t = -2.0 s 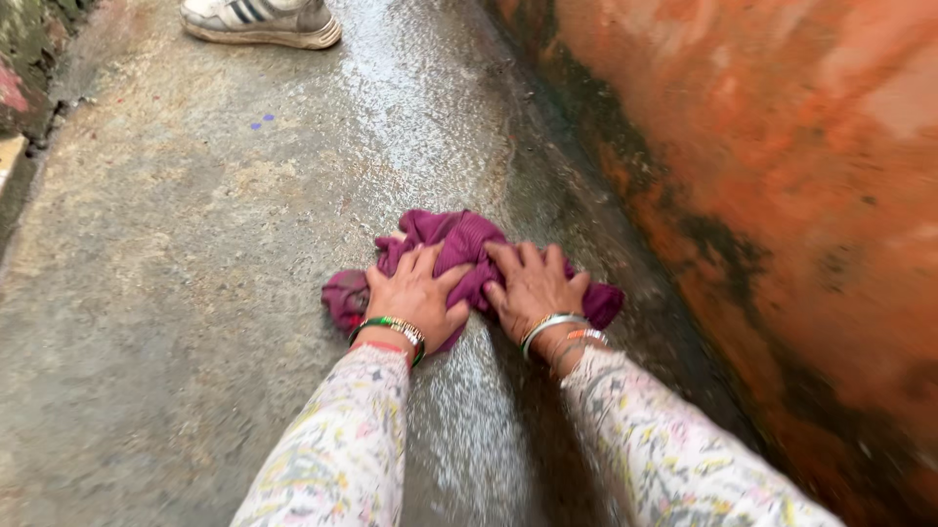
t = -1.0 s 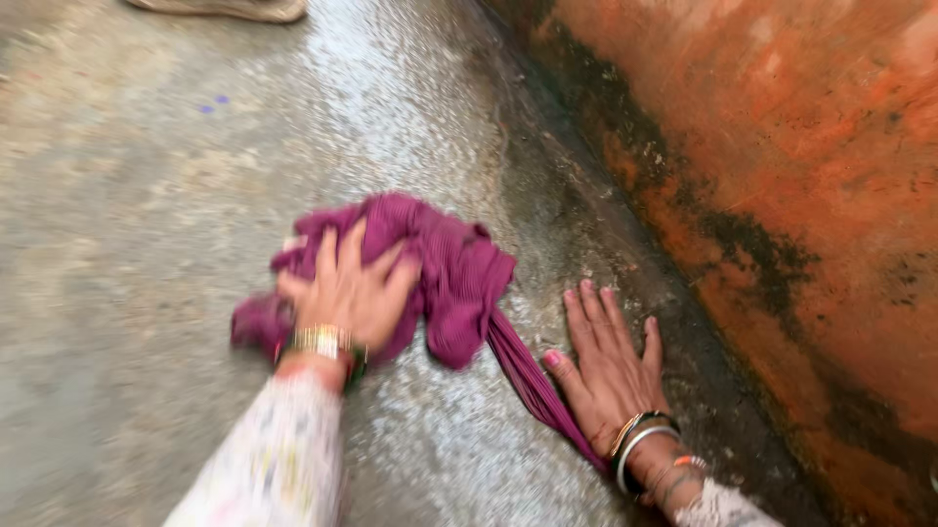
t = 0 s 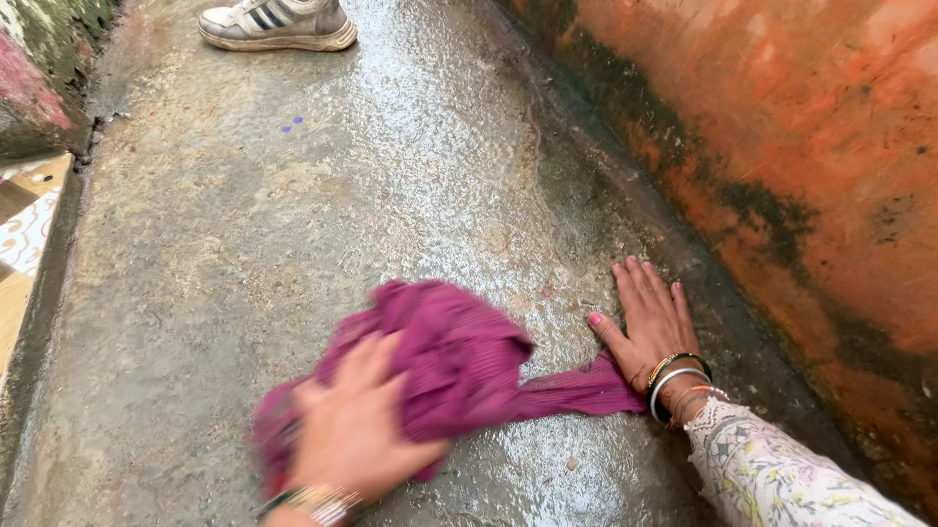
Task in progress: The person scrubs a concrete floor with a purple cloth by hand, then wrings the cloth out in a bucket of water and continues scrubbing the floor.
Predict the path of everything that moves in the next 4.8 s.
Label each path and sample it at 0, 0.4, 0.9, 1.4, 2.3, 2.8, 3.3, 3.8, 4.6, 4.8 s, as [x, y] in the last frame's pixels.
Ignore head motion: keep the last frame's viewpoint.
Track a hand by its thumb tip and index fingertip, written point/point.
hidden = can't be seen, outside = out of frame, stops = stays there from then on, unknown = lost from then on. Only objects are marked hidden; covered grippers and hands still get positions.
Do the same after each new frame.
purple ribbed cloth: [418, 373] [378, 309] [582, 288] [469, 450] [280, 295] [473, 325] [441, 372] [445, 376] [462, 382] [477, 385]
left hand: [431, 453]/[399, 378] [400, 333]/[379, 276] [619, 338]/[600, 294] outside/[441, 487] [335, 297]/[283, 290] [485, 394]/[466, 346] [449, 456]/[443, 388] [484, 470]/[431, 389] [522, 425]/[444, 385] [555, 426]/[469, 396]
right hand: [594, 315]/[618, 263] [599, 335]/[634, 266] [616, 331]/[655, 265] outside/[477, 454] [452, 468]/[477, 378] [486, 450]/[543, 357] outside outside outside/[792, 500] outside/[806, 502]

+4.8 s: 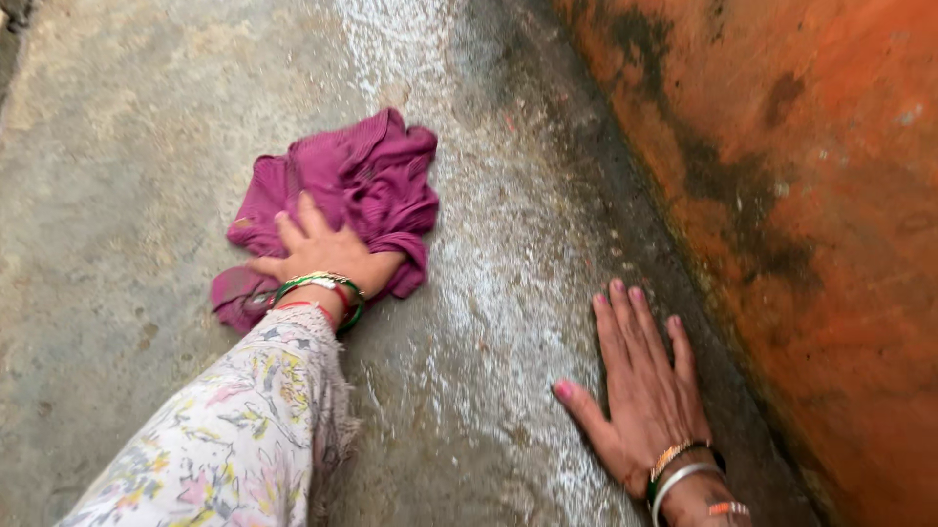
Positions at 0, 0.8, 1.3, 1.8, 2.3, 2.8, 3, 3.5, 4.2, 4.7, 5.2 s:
purple ribbed cloth: [337, 208] [505, 366] outside [210, 362] [300, 418] outside outside outside [157, 332] outside outside
left hand: [408, 246]/[341, 227] [522, 480]/[493, 395] outside [251, 353]/[191, 317] [365, 503]/[303, 453] outside outside/[280, 506] outside/[244, 523] [192, 341]/[175, 280] outside outside
right hand: [560, 383]/[606, 293] [567, 411]/[599, 337] outside/[352, 478] [456, 448]/[494, 351] [459, 457]/[499, 371] [498, 492]/[477, 427] [487, 462]/[485, 420] [409, 455]/[433, 390] [350, 480]/[397, 378] outside/[384, 423] [409, 444]/[455, 371]

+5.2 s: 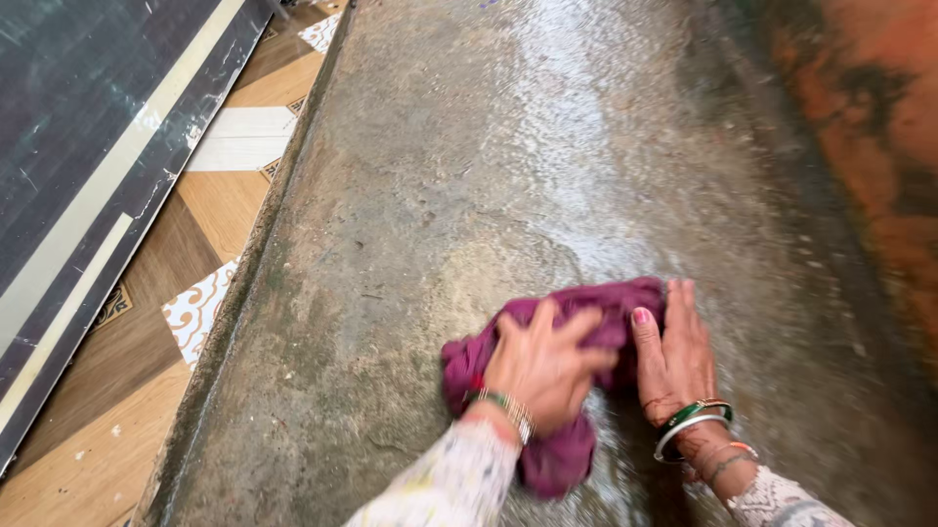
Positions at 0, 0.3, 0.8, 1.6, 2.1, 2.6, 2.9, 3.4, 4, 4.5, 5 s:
purple ribbed cloth: [557, 359] [477, 242] [335, 284] [517, 280] [772, 283] [789, 470] outside [734, 321] [709, 244] [747, 381] outside
left hand: [582, 379]/[608, 366] [465, 244]/[490, 223] [341, 313]/[345, 283] [561, 274]/[574, 239] [808, 333]/[855, 315] outside [807, 505]/[860, 491] [753, 437]/[784, 286] [737, 298]/[748, 203] [747, 447]/[814, 366] outside
right hand: [636, 311]/[671, 279] [552, 313]/[599, 270] [556, 368]/[572, 303] [710, 397]/[737, 329] [784, 393]/[861, 343] [875, 440]/[876, 432] outside [800, 395]/[861, 315] [755, 292]/[775, 225] [868, 469]/[843, 419] outside

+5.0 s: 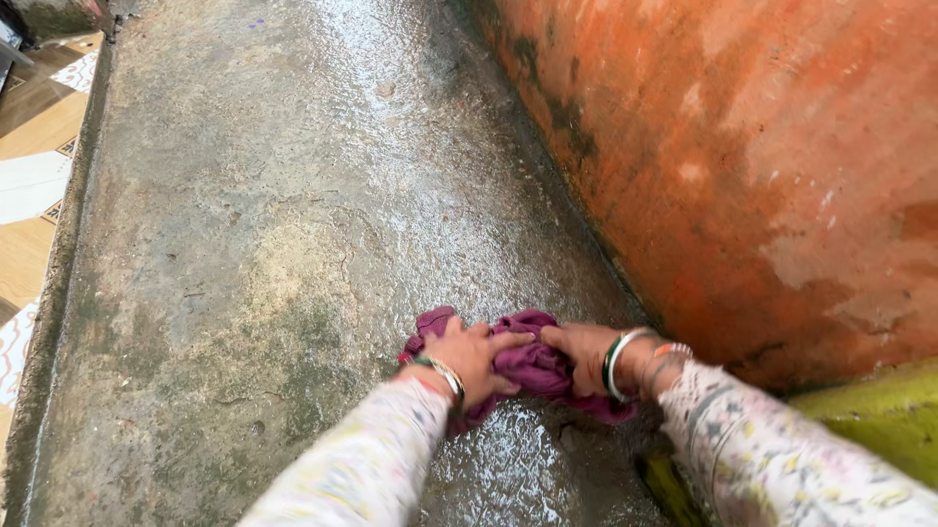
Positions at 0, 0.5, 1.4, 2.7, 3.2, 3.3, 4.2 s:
purple ribbed cloth: [513, 363] [471, 286] [408, 261] [217, 289] [332, 309] [363, 299] [251, 239]
left hand: [517, 400]/[525, 341] [414, 252]/[427, 227] [464, 283]/[401, 216] [273, 312]/[230, 278] [407, 362]/[389, 282] [439, 354]/[424, 265] [298, 256]/[259, 203]
right hand: [572, 379]/[540, 342] [564, 275]/[560, 254] [502, 273]/[519, 230] [452, 236]/[486, 201] [445, 255]/[471, 236] [453, 244]/[478, 230] [443, 249]/[478, 213]

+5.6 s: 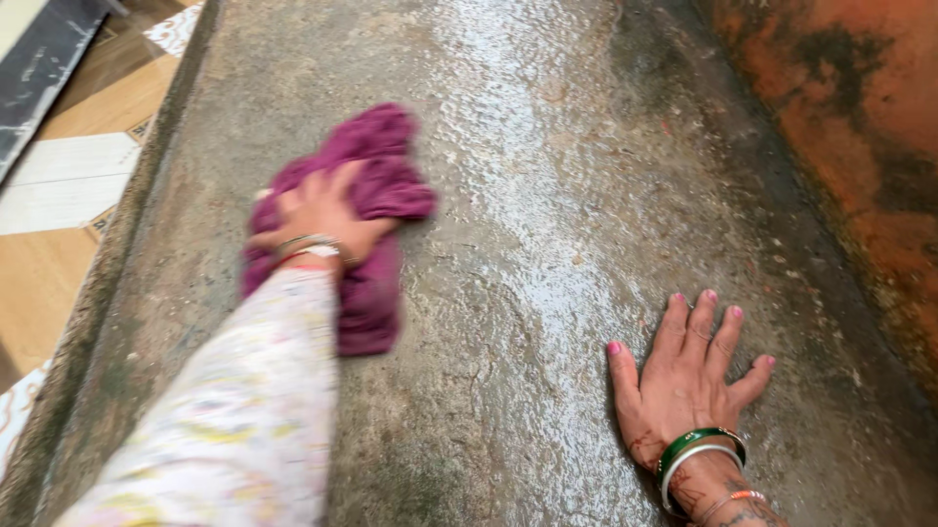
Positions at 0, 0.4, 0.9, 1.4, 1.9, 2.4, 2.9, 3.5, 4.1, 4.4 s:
purple ribbed cloth: [349, 220] [212, 366] [326, 487] outside [659, 460] [671, 279] [727, 390] outside outside outside
left hand: [398, 227]/[353, 166] [272, 390]/[213, 318] outside/[385, 458] outside outside/[769, 413] [760, 327]/[754, 267] [840, 488]/[837, 405] outside outside outside/[846, 513]
right hand: [617, 345]/[682, 298] [611, 363]/[679, 310] outside/[672, 454] outside/[764, 464] [773, 497]/[779, 405] [768, 311]/[784, 214] [875, 456]/[863, 365] outside outside outside

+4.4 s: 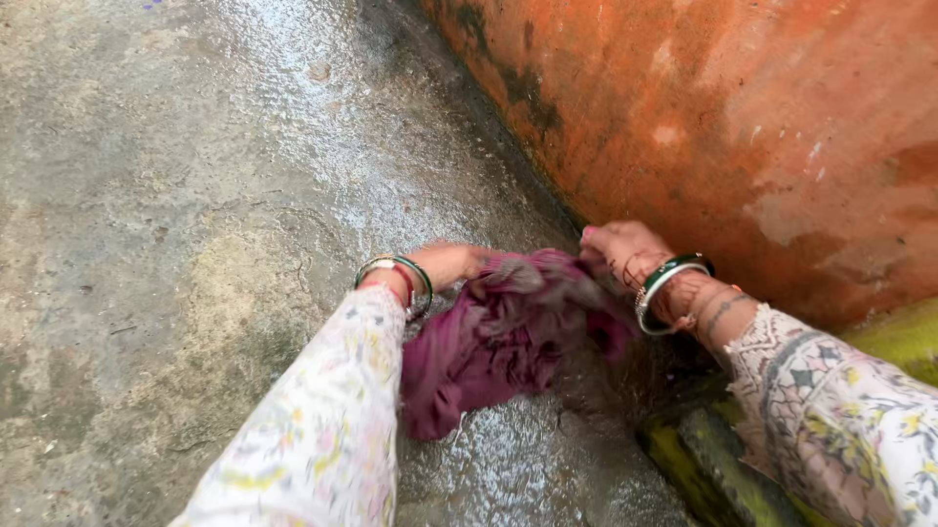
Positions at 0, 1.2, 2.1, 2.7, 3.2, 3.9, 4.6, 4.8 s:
purple ribbed cloth: [498, 334] [556, 369] [325, 404] [227, 318] [244, 295] [222, 368] outside hidden
left hand: [476, 294]/[501, 263] [608, 445]/[637, 386] [326, 410]/[337, 389] [247, 257]/[224, 243] [281, 274]/[250, 230] [233, 344]/[183, 310] outside unknown
right hand: [589, 234]/[587, 257] [602, 211]/[615, 222] [438, 287]/[459, 277] [260, 276]/[287, 215] [237, 344]/[281, 242] [233, 389]/[245, 297] outside outside

